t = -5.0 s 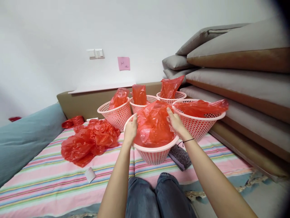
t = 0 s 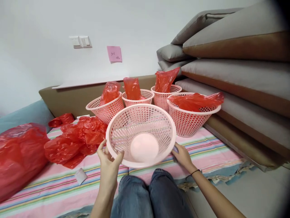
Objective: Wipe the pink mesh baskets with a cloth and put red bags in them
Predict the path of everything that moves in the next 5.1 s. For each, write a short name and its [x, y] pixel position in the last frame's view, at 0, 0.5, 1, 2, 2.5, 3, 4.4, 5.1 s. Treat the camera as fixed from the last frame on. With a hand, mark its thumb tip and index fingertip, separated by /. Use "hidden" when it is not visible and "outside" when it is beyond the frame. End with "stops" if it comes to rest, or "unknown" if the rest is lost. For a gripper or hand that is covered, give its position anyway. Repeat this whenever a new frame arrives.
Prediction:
pink mesh basket: [141, 136] [159, 165] [166, 178] [159, 182] [159, 182] [159, 182] [159, 183] [158, 178]
gray and purple cloth: [175, 151] [163, 157] [149, 165] [149, 173] [148, 173] [148, 173] [144, 166] outside
left hand: [121, 148]/[106, 141] [137, 209]/[117, 197] outside/[112, 210] outside outside outside [125, 194]/[128, 175] [115, 206]/[118, 186]

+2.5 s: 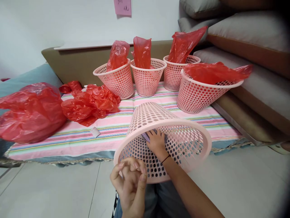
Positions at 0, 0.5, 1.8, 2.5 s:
gray and purple cloth: [150, 135] [150, 135] [147, 128] [148, 183]
left hand: [144, 171]/[124, 164] [135, 171]/[126, 164] [136, 135]/[137, 125] [127, 142]/[129, 132]
right hand: [147, 140]/[146, 131] [147, 140]/[146, 131] [151, 133]/[145, 125] [165, 200]/[143, 184]

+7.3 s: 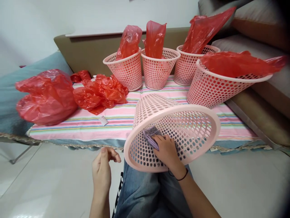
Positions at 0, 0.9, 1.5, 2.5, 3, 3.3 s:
pink mesh basket: [167, 131] [167, 131] [167, 131] [166, 130] [167, 128] [166, 122]
gray and purple cloth: [153, 136] [153, 137] [153, 136] [148, 123] [150, 164] [152, 116]
left hand: [106, 146]/[115, 156] [117, 147]/[120, 163] [98, 151]/[95, 153] [121, 146]/[128, 143] [120, 147]/[120, 143] [127, 138]/[128, 136]
right hand: [156, 147]/[152, 137] [156, 148]/[152, 136] [156, 147]/[152, 136] [149, 129]/[146, 122] [165, 177]/[148, 157] [156, 125]/[152, 115]

